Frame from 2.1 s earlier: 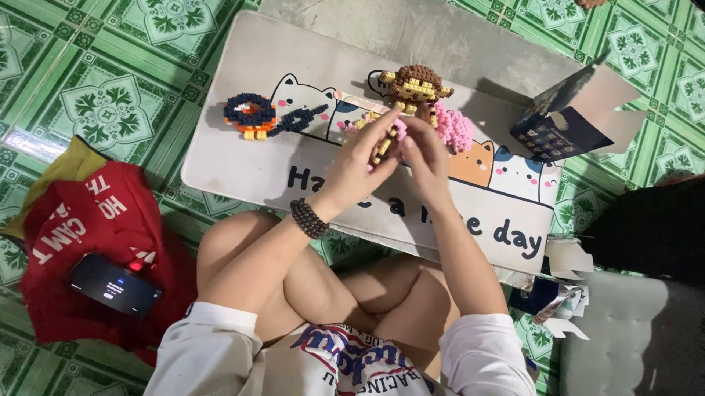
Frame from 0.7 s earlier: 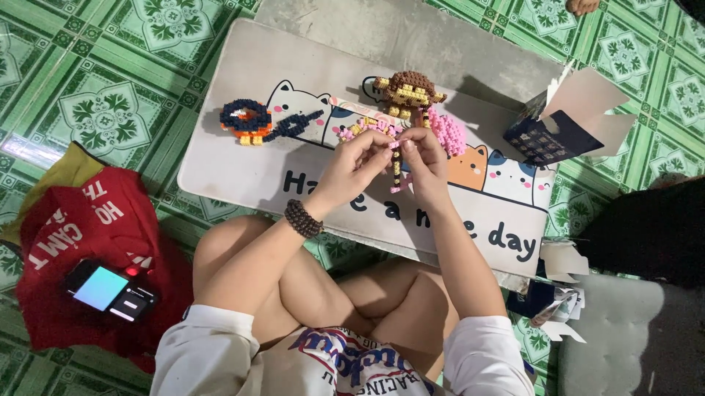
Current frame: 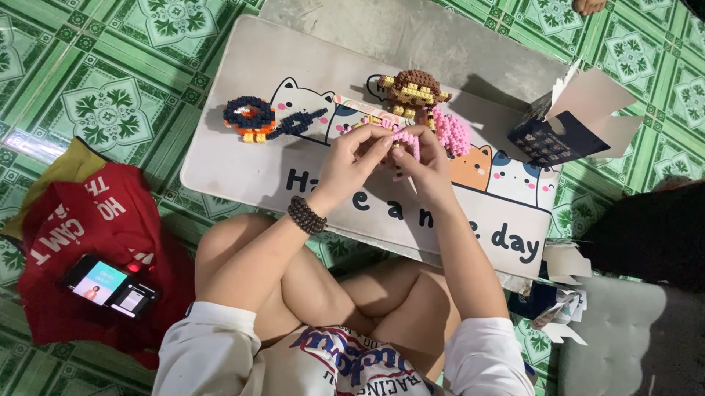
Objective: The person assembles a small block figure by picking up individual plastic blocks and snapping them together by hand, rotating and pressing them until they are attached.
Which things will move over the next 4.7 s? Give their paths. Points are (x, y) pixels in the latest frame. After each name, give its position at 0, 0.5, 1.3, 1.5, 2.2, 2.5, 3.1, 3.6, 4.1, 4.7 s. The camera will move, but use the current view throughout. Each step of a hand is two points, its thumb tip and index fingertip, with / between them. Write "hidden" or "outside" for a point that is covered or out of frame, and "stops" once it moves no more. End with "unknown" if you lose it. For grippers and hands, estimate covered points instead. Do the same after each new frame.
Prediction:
curved pink block strip: (405, 142) (409, 143) (410, 139) (411, 139) (417, 136) (401, 153) (388, 169) (383, 163) (376, 170) (369, 144)
brown and yellow block stick: (399, 167) (400, 160) (403, 148) (402, 146) (408, 127) (407, 141) hidden hidden hidden (394, 177)
left hand: (388, 141)/(396, 139) (407, 161)/(410, 158) (381, 133)/(381, 129) (390, 142)/(387, 137) (388, 138)/(387, 135) (391, 137)/(393, 131) (395, 140)/(396, 140) (402, 140)/(408, 135) (396, 144)/(407, 143) (383, 128)/(389, 121)
right hand: (397, 150)/(400, 138) (401, 144)/(401, 151) (415, 134)/(411, 130) (415, 132)/(414, 125) (399, 142)/(410, 131) (396, 145)/(405, 137) (392, 151)/(390, 146) (397, 148)/(394, 147) (394, 144)/(390, 137) (386, 163)/(381, 162)

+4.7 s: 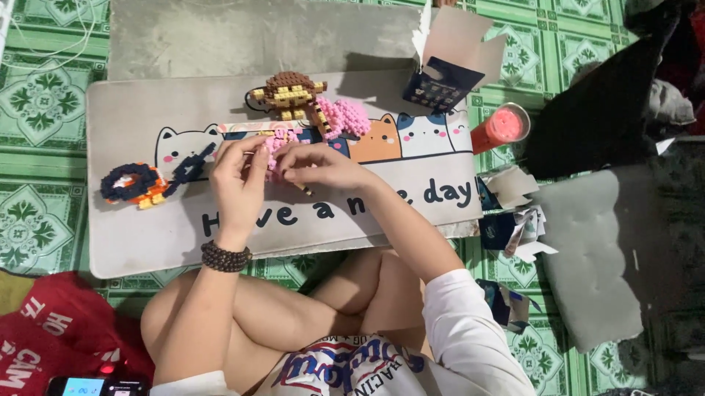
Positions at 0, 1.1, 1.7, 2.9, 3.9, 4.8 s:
black smartphone: (99, 388) outside outside outside (82, 395) (98, 379)
curved pink block strip: (272, 163) (228, 167) stops
brown and yellow block stick: (300, 185) (288, 157) (276, 152) stops
left hand: (264, 147)/(268, 137) (33, 391)/outside outside outside outside (67, 373)/(30, 384)
right hand: (286, 176)/(281, 177) (289, 145)/(283, 147) (271, 140)/(266, 143) (277, 140)/(271, 141) (281, 141)/(274, 139) (272, 139)/(271, 140)

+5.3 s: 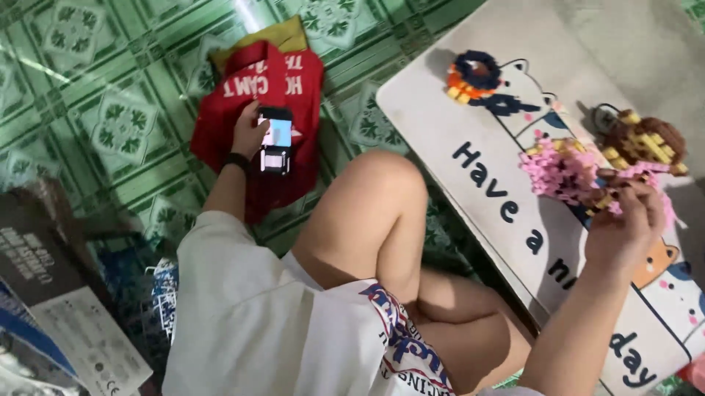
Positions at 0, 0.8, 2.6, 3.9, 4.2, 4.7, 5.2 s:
black smartphone: (275, 141) (348, 174) stops
brown and yellow block stick: (603, 200) (615, 192) outside (613, 228) (615, 226) (630, 224) (637, 214)
left hand: (267, 125)/(258, 102) (271, 145)/(249, 119) (590, 385)/outside (623, 211)/(629, 207) (623, 217)/(628, 221) (627, 212)/(626, 212) (611, 203)/(622, 201)
right hand: (629, 194)/(627, 188) (639, 188)/(634, 181) outside (613, 227)/(611, 222) (609, 226)/(607, 222) (618, 225)/(622, 218) (634, 222)/(640, 215)

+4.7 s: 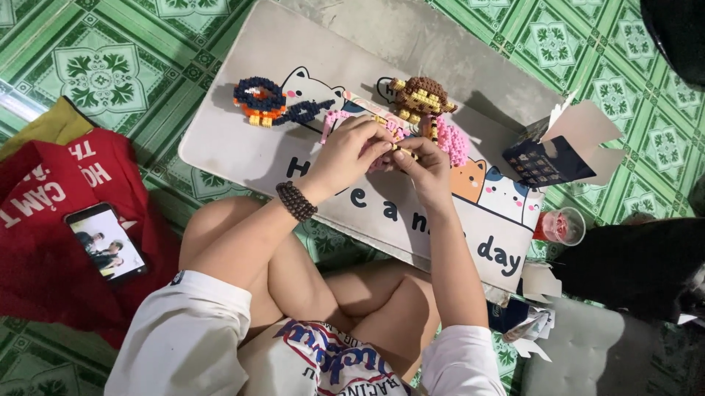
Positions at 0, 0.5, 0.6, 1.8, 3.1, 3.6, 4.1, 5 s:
left hand: (387, 144)/(388, 143) (381, 139)/(386, 134) (380, 145)/(388, 133) (388, 144)/(389, 144) (395, 147)/(394, 148) (395, 147)/(397, 148) (395, 147)/(402, 146) (397, 154)/(395, 155)
right hand: (396, 153)/(397, 145) (402, 146)/(404, 138) (403, 144)/(402, 138) (399, 147)/(399, 141) (404, 152)/(403, 149) (405, 149)/(403, 142) (412, 153)/(406, 149) (404, 159)/(403, 157)

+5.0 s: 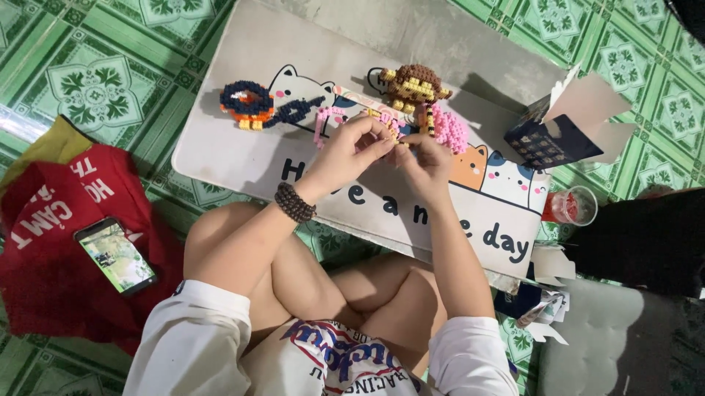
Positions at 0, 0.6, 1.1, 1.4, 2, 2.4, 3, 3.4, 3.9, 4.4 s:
brown and yellow block stick: (398, 141) (395, 138) (401, 128) (401, 126) (394, 137) (393, 138) (390, 132) (394, 131) (393, 137) (381, 148)
left hand: (390, 143)/(388, 143) (390, 137)/(384, 139) (384, 131)/(387, 127) (379, 127)/(387, 122) (388, 138)/(390, 137) (386, 141)/(387, 137) (377, 129)/(381, 128) (386, 138)/(389, 135) (387, 135)/(388, 137) (383, 131)/(385, 132)
right hand: (399, 147)/(398, 145) (402, 140)/(394, 143) (409, 129)/(401, 129) (408, 129)/(400, 128) (400, 139)/(389, 145) (398, 143)/(389, 149) (399, 137)/(387, 144) (400, 134)/(388, 138) (401, 141)/(391, 142) (387, 150)/(378, 152)

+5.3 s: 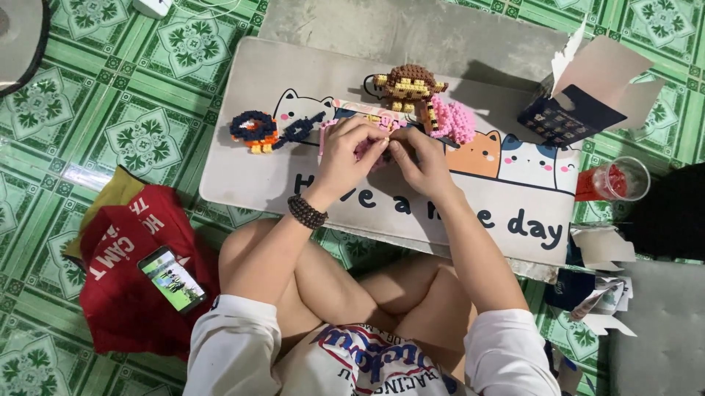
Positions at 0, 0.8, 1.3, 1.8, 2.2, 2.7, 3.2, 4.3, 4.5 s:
curved pink block strip: (325, 129) (325, 129) (325, 129) (325, 129) (325, 129) (325, 129) (333, 124) (376, 163) (374, 170)
brown and yellow block stick: (389, 141) (386, 145) (389, 141) (391, 131) (402, 133) hidden hidden hidden hidden
left hand: (386, 142)/(387, 139) (385, 147)/(382, 147) (383, 139)/(383, 142) (380, 128)/(378, 126) (387, 134)/(390, 120) (403, 151)/(404, 116) (321, 124)/(316, 105) (382, 147)/(382, 151) (382, 145)/(380, 156)
right hand: (394, 142)/(388, 140) (390, 150)/(387, 151) (391, 146)/(392, 143) (394, 135)/(399, 132) (398, 136)/(397, 131) (411, 128)/(404, 121) (397, 136)/(391, 131) (401, 144)/(391, 149) (402, 147)/(391, 150)

